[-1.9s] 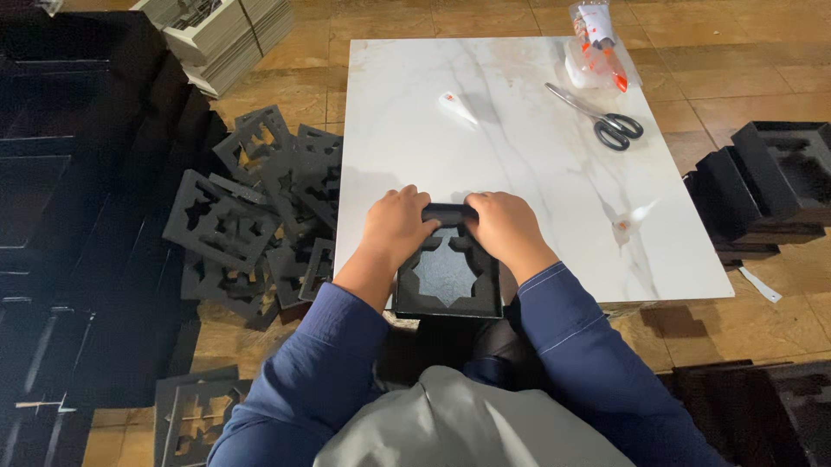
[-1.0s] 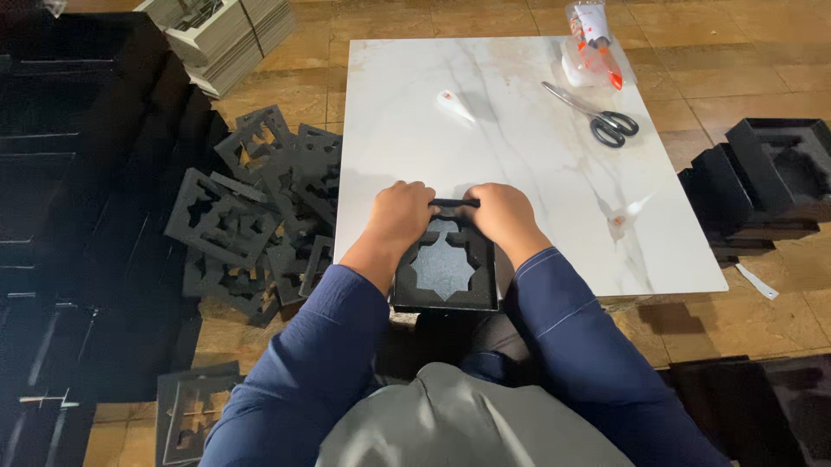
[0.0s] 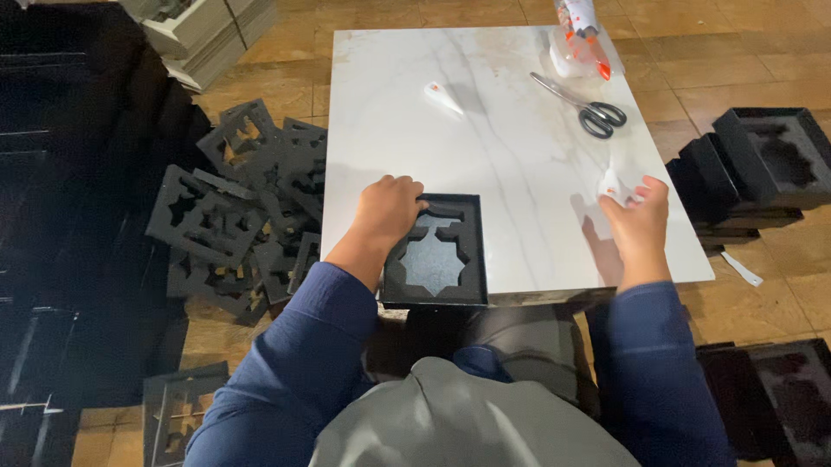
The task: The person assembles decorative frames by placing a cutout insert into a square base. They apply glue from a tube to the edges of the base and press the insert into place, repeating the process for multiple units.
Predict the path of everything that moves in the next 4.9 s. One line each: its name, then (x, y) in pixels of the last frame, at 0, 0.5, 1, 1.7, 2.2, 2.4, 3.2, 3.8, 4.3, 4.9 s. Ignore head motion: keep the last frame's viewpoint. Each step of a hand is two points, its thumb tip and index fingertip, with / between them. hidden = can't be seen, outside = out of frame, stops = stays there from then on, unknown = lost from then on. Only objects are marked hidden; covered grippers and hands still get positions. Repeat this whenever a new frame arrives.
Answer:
small white glue bottle: (612, 185) (622, 187) (499, 228) (470, 223) (474, 226) (470, 226) (482, 229) (594, 187) (584, 182) (579, 184)
left hand: (424, 204)/(413, 200) (421, 204)/(412, 202) (423, 203)/(413, 201) (423, 202)/(414, 200) (423, 202)/(413, 200) (423, 201)/(413, 200) (425, 203)/(413, 201) (417, 195)/(410, 202) (420, 211)/(412, 202) (407, 210)/(414, 199)
right hand: (604, 200)/(647, 180) (615, 197)/(627, 191) (505, 239)/(502, 222) (482, 232)/(477, 225) (490, 231)/(484, 228) (484, 230)/(483, 232) (492, 230)/(487, 225) (589, 200)/(600, 189) (575, 190)/(589, 188) (489, 227)/(481, 206)

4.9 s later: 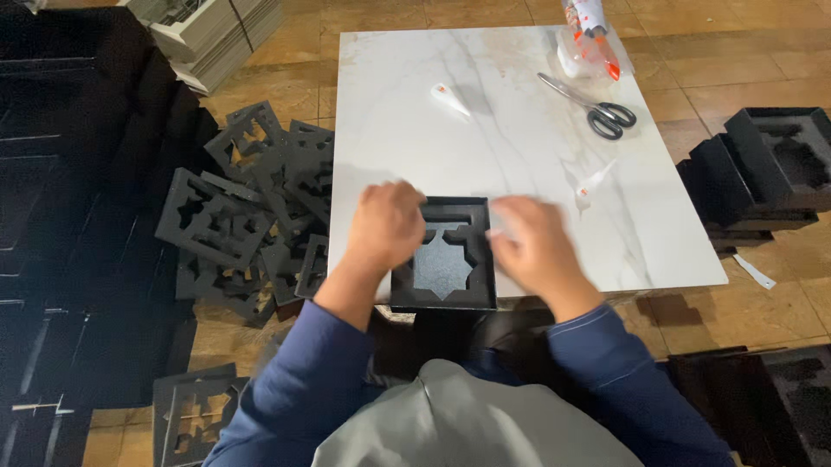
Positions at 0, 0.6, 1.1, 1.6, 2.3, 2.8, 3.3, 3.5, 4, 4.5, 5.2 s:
left hand: (414, 213)/(421, 201) (428, 230)/(425, 216) (427, 231)/(424, 221) (422, 236)/(422, 222) (426, 233)/(428, 218) (427, 228)/(414, 230) (429, 228)/(416, 230) (430, 232)/(419, 231) (426, 230)/(417, 228) (429, 223)/(427, 209) (411, 263)/(408, 240)
right hand: (497, 230)/(489, 209) (446, 248)/(448, 220) (437, 257)/(450, 221) (438, 253)/(452, 218) (435, 250)/(444, 223) (444, 247)/(460, 219) (439, 247)/(458, 225) (440, 248)/(457, 223) (439, 249)/(458, 226) (437, 238)/(454, 206) (462, 265)/(473, 253)

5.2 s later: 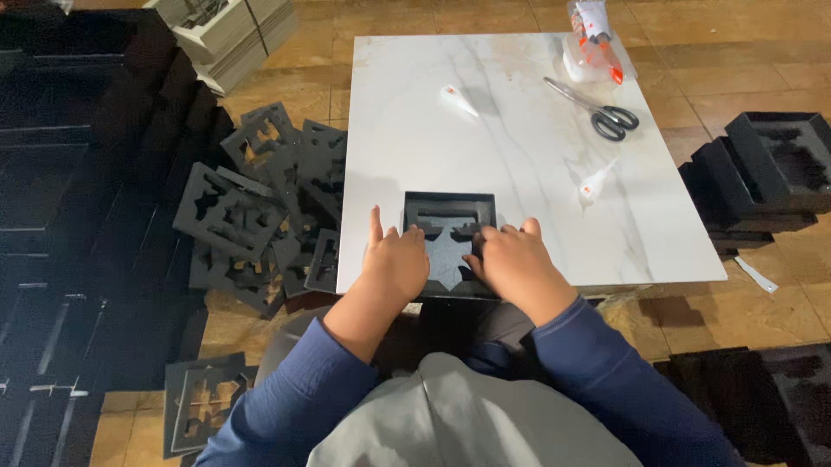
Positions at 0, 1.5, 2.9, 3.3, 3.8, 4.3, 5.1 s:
left hand: (422, 253)/(418, 233) (437, 305)/(433, 275) (449, 243)/(430, 215) (449, 256)/(430, 210) (447, 252)/(433, 210) (449, 253)/(437, 211) (448, 254)/(426, 217)
right hand: (470, 257)/(481, 246) (493, 291)/(470, 284) (463, 237)/(466, 226) (462, 240)/(464, 220) (464, 241)/(462, 215) (463, 245)/(459, 219) (463, 236)/(468, 218)

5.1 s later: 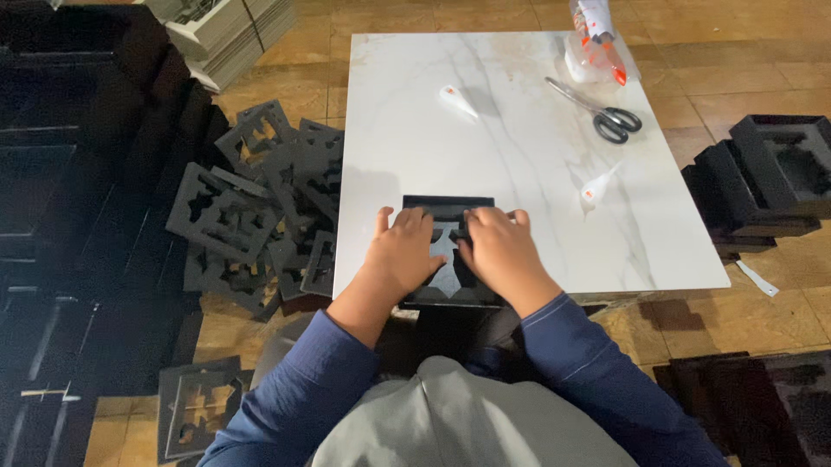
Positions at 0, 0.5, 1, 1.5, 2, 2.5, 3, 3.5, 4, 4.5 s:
black square box base: (448, 252) (451, 265) (451, 261) (449, 253) (466, 259) (760, 336) outside outside (773, 326) (800, 342)
dark foam insert with star cutout: (447, 257) (449, 270) (450, 266) (448, 259) (466, 266) (752, 340) outside outside (767, 326) (794, 341)
left hand: (447, 259)/(425, 221) (432, 287)/(422, 261) (429, 322)/(425, 304) (428, 311)/(430, 308) (443, 291)/(418, 248) (631, 346)/(700, 272) (806, 371)/outside (817, 366)/outside (700, 295)/(719, 278) (730, 306)/(747, 287)
right hand: (463, 241)/(467, 222) (472, 283)/(479, 273) (479, 325)/(486, 319) (476, 313)/(481, 309) (501, 297)/(523, 250) (701, 425)/(799, 398) (822, 462)/(829, 439) (801, 451)/outside (724, 376)/(758, 350) (747, 389)/(795, 366)

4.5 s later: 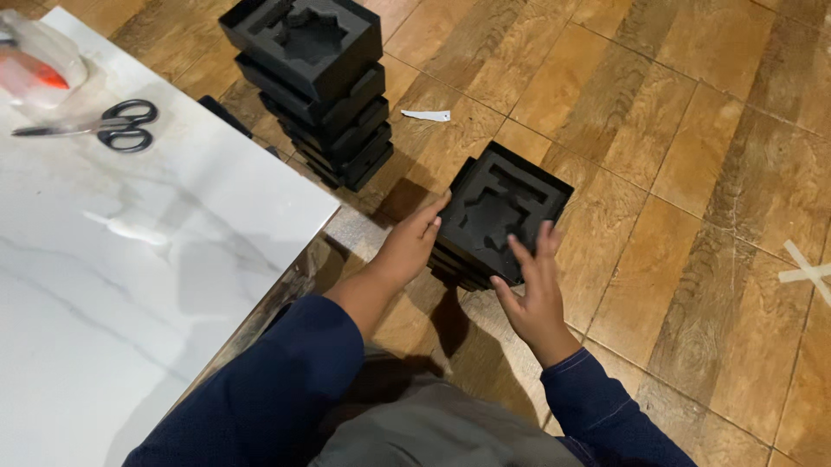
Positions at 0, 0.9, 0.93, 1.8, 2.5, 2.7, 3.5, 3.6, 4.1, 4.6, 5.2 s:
black square box base: (501, 215) hidden hidden hidden hidden hidden hidden hidden (515, 194) (515, 194) hidden
dark foam insert with star cutout: (497, 218) hidden hidden hidden hidden hidden hidden hidden (516, 197) (516, 197) hidden
small white glue bottle: (135, 230) (135, 230) (135, 230) (135, 230) (135, 230) (135, 230) (135, 230) (135, 230) (135, 230) (183, 114) outside
empty black square box base: hidden hidden hidden outside outside outside (190, 243) (215, 230) (219, 228) (215, 230) (211, 231)
left hand: (437, 219)/(447, 191) outside outside outside outside outside (175, 325)/(136, 323) (199, 316)/(174, 306) (177, 256)/(137, 226) (177, 265)/(140, 234) (170, 263)/(137, 233)
right hand: (493, 277)/(509, 238) (293, 459)/(262, 455) outside outside outside outside (237, 189)/(239, 163) (249, 189)/(244, 156) (254, 174)/(246, 153) (316, 133)/(321, 120) (260, 167)/(263, 152)

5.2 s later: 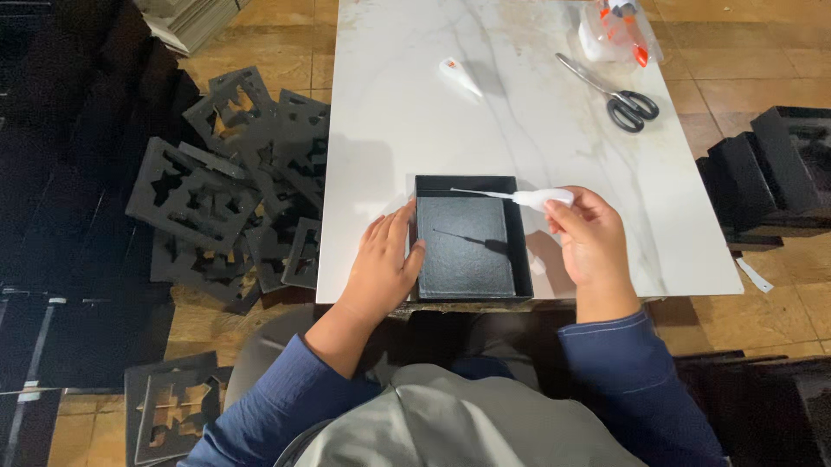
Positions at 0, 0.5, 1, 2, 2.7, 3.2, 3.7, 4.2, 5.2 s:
small white glue bottle: (541, 198) (483, 193) (477, 191) (475, 193) (482, 208) (482, 242) (484, 244) (482, 223) (488, 266)
right hand: (544, 207)/(554, 194) (482, 197)/(487, 190) (477, 193)/(480, 191) (475, 195)/(478, 192) (483, 208)/(486, 207) (488, 243)/(488, 241) (491, 244)/(491, 242) (485, 223)/(486, 219) (493, 264)/(489, 262)

